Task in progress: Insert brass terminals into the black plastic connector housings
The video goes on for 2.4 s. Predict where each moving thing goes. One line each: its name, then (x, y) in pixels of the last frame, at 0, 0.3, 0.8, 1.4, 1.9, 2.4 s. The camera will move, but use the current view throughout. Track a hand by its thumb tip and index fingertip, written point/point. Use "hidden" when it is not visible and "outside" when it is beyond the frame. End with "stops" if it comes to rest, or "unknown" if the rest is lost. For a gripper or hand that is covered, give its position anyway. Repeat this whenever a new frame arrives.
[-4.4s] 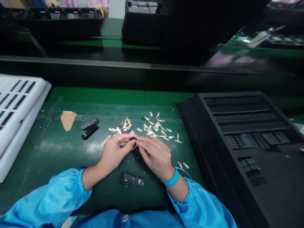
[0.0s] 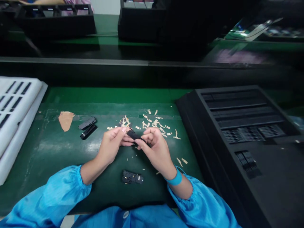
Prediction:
left hand: (129, 128)/(132, 131) (134, 134)/(130, 134) (134, 134)/(129, 134) (135, 138)/(132, 136) (133, 137)/(132, 125) (134, 136)/(136, 136)
right hand: (136, 140)/(144, 135) (139, 139)/(139, 134) (139, 137)/(134, 132) (140, 138)/(135, 133) (137, 141)/(132, 129) (133, 143)/(132, 141)

